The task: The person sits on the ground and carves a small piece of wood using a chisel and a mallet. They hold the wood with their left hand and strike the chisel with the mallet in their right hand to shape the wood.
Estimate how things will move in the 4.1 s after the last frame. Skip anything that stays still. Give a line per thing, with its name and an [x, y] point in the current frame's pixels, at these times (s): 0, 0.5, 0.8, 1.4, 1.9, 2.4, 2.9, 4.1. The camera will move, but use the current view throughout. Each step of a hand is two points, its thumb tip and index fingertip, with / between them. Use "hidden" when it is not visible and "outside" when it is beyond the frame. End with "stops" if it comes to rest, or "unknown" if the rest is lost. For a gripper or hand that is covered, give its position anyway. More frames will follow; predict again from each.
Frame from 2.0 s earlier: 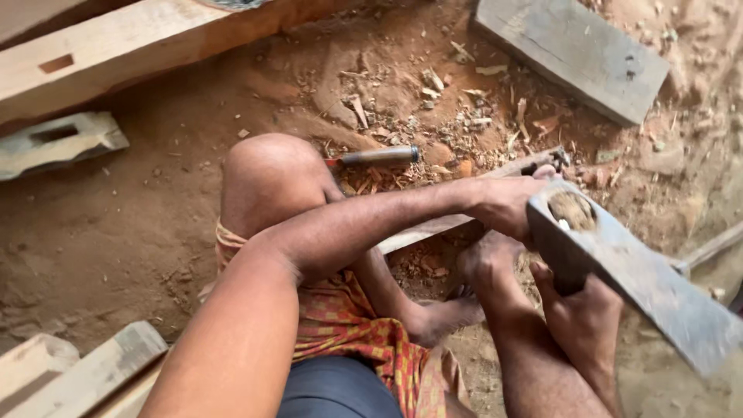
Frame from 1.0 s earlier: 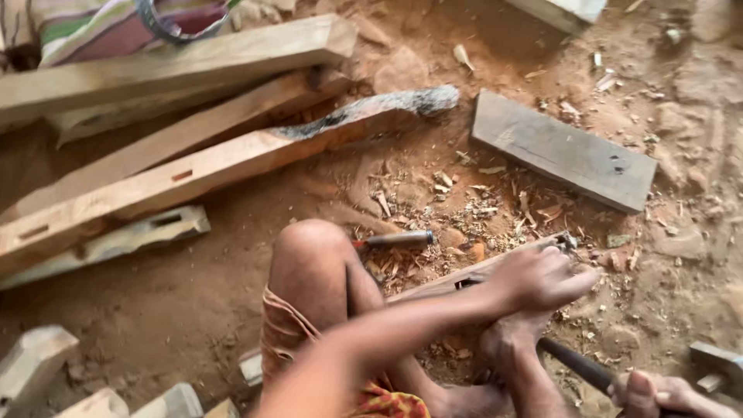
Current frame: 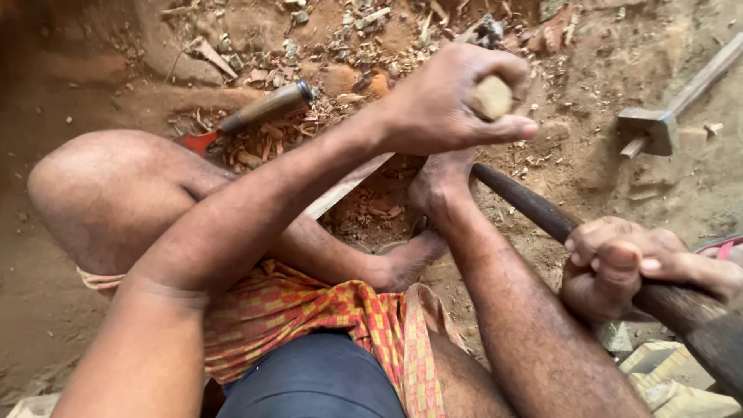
steel adze with dark wooden handle: [662, 300] [663, 300] [673, 303] [678, 236] [666, 257] [591, 174] [511, 142] [592, 188]
narrow chisel with pale wooden handle: [488, 100] [502, 96] [518, 101] [496, 96] [456, 131] [452, 126] [437, 114] [484, 35]
left hand: [534, 133]/[494, 111] [538, 129]/[502, 99] [514, 104]/[514, 122] [519, 137]/[509, 106] [469, 168]/[466, 142] [455, 163]/[466, 136] [456, 159]/[486, 100] [517, 36]/[487, 42]
right hand: [411, 118]/[433, 79] [414, 121]/[437, 80] [417, 122]/[441, 82] [421, 125]/[445, 85] [425, 133]/[446, 91] [509, 166]/[539, 107] [475, 166]/[491, 140] [540, 158]/[566, 159]

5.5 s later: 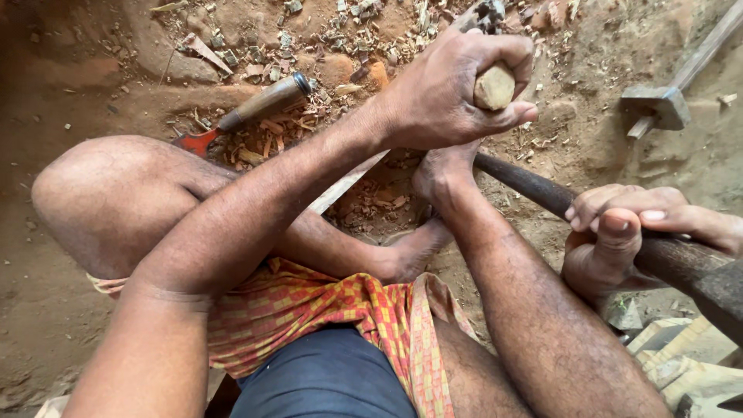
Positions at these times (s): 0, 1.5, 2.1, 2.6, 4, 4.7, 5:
steel adze with dark wooden handle: [668, 260] [672, 233] outside [717, 194] [638, 187] [621, 185] [606, 201]
narrow chisel with pale wooden handle: [492, 89] [487, 87] [484, 90] [459, 107] [456, 76] [479, 44] [490, 28]
left hand: [530, 117]/[502, 90] [513, 127]/[502, 93] [492, 132]/[493, 104] [456, 142]/[475, 122] [498, 81]/[475, 77] [475, 95]/[455, 105] [526, 32]/[488, 52]
right hand: [430, 106]/[438, 78] [614, 184]/[651, 186] [437, 138]/[447, 125] [421, 129]/[426, 112] [573, 145]/[610, 137] [496, 27]/[465, 34] [454, 44]/[442, 66]

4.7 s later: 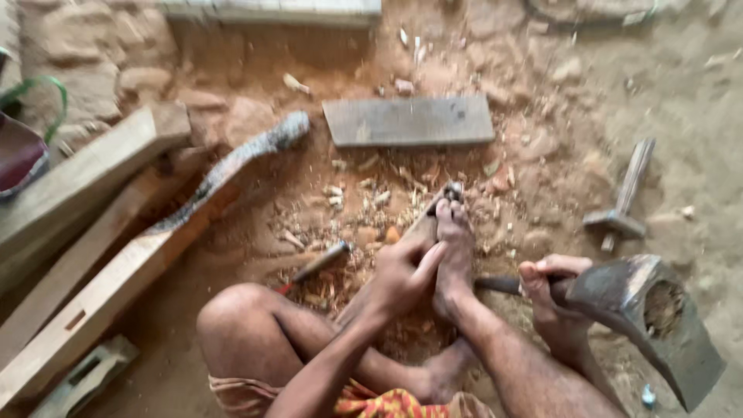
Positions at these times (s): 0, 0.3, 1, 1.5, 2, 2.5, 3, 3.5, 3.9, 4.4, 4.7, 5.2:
steel adze with dark wooden handle: [580, 291] [586, 308] [587, 322] [584, 309] [618, 324] [631, 338] [647, 337] [661, 333] [655, 326] [595, 272] [457, 249] [447, 244]
narrow chisel with pale wooden handle: [449, 217] [452, 209] [456, 203] [388, 232] [397, 230] [410, 226] [395, 234] [400, 233] [397, 234] [394, 235] [397, 238] [402, 243]
left hand: [443, 245]/[436, 253] [473, 207]/[457, 221] [475, 203]/[459, 204] [421, 214]/[415, 217] [380, 290]/[374, 257] [438, 239]/[429, 217] [398, 195]/[399, 216] [410, 199]/[410, 218] unknown
right hand: [450, 208]/[439, 214] [434, 220]/[433, 233] [454, 224]/[443, 218] [442, 212]/[438, 208] [443, 213]/[436, 217] [450, 224]/[452, 209] [447, 216]/[452, 208] [452, 224]/[462, 209] [450, 219]/[465, 205] [450, 205]/[470, 194] [447, 274]/[463, 257] [458, 279]/[466, 272]

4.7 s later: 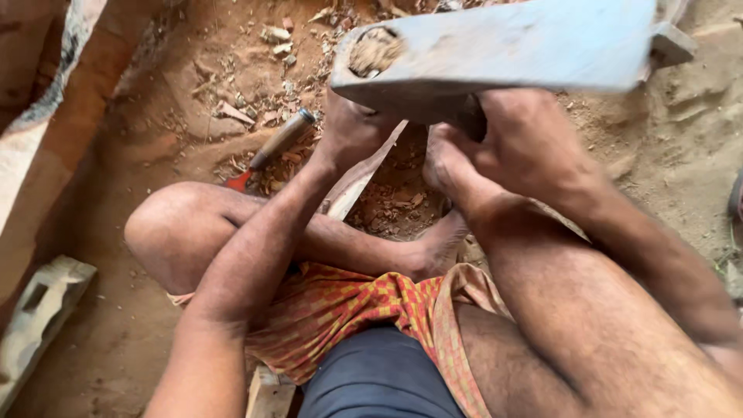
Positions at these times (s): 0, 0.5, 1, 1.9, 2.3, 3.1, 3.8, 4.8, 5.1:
steel adze with dark wooden handle: [459, 87] [442, 85] [541, 63] [610, 185] [627, 170] [626, 174] [608, 160] [453, 126] outside
narrow chisel with pale wooden handle: [373, 83] [381, 90] [389, 97] [399, 153] [334, 80] [343, 86] [343, 97] [398, 117] [412, 122]
left hand: [415, 90]/[410, 74] [424, 109]/[415, 67] [430, 109]/[421, 83] [446, 147]/[417, 146] [333, 35]/[326, 51] [341, 37]/[343, 45] [363, 63]/[354, 81] [400, 126]/[410, 108] [443, 118]/[422, 120]
right hand: [446, 124]/[465, 100] [456, 132]/[467, 121] [595, 59]/[589, 44] [429, 64]/[444, 23] [433, 55]/[438, 31] [434, 64]/[438, 33] [549, 60]/[569, 9] [480, 94]/[465, 68] [441, 64]/[427, 41]

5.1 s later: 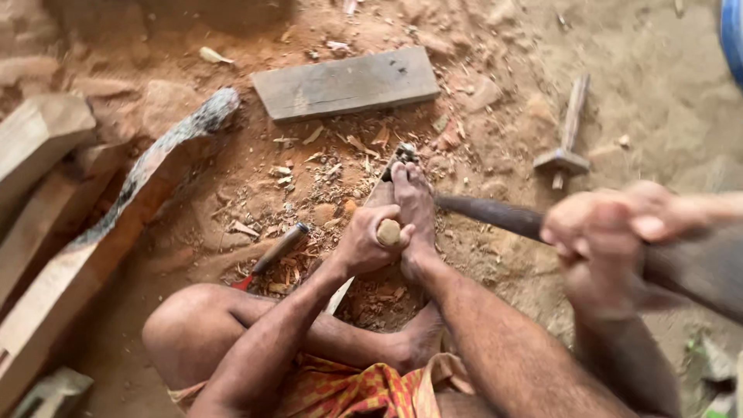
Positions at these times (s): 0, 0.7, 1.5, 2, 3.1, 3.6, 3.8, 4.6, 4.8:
steel adze with dark wooden handle: [650, 253] [546, 269] [585, 265] [538, 243] [579, 259] [558, 224] [555, 210] [614, 237] [626, 249]
narrow chisel with pale wooden handle: [388, 233] [328, 236] [254, 240] [276, 269] [337, 243] [322, 238] [305, 259] stops
wide chisel with red neck and metal-capped handle: [267, 259] [267, 259] [267, 259] [267, 259] [267, 259] [267, 259] [254, 269] [401, 296] [398, 286]
left hand: [411, 229]/[395, 231] [416, 254]/[411, 251] [348, 268]/[329, 247] [338, 235]/[323, 234] [359, 246]/[343, 248] [324, 233]/[328, 211] [290, 232]/[292, 213] [496, 332]/[504, 334] [489, 318]/[488, 316]
right hand: [405, 190]/[393, 176] [410, 198]/[404, 169] [401, 179]/[393, 177] [431, 182]/[430, 166] [532, 228]/[564, 225] [512, 205]/[542, 198] [508, 191]/[535, 192] [565, 212]/[601, 202] [578, 221]/[620, 215]

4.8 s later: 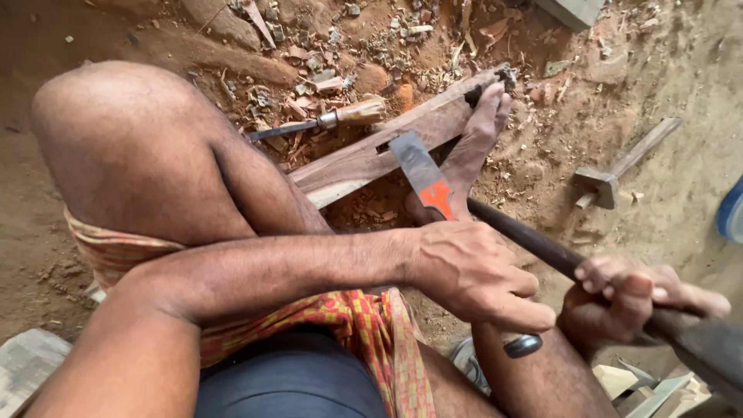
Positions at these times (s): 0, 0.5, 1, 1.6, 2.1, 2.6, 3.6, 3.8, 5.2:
steel adze with dark wooden handle: [664, 322] [674, 335] [674, 335] [680, 331] [651, 348] [714, 346] [673, 318] [669, 311] [622, 298]
wide chisel with red neck and metal-capped handle: [457, 238] [451, 234] [451, 231] [461, 211] [469, 199] [464, 183] [443, 238] [533, 190] [733, 342]
left hand: [517, 316]/[525, 317] [519, 306]/[522, 304] [526, 303]/[530, 297] [547, 274]/[574, 258] [581, 251]/[563, 239] [584, 217]/[569, 208] [511, 275]/[530, 263] [632, 232]/[669, 182] [506, 150]/[463, 140]
right hand: [645, 274]/[680, 291] [663, 295]/[647, 299] [664, 290]/[671, 302] [665, 283]/[691, 291] [734, 340]/outside [709, 310]/outside [653, 272]/[687, 281] [647, 263]/[682, 270] [591, 259]/[626, 260]

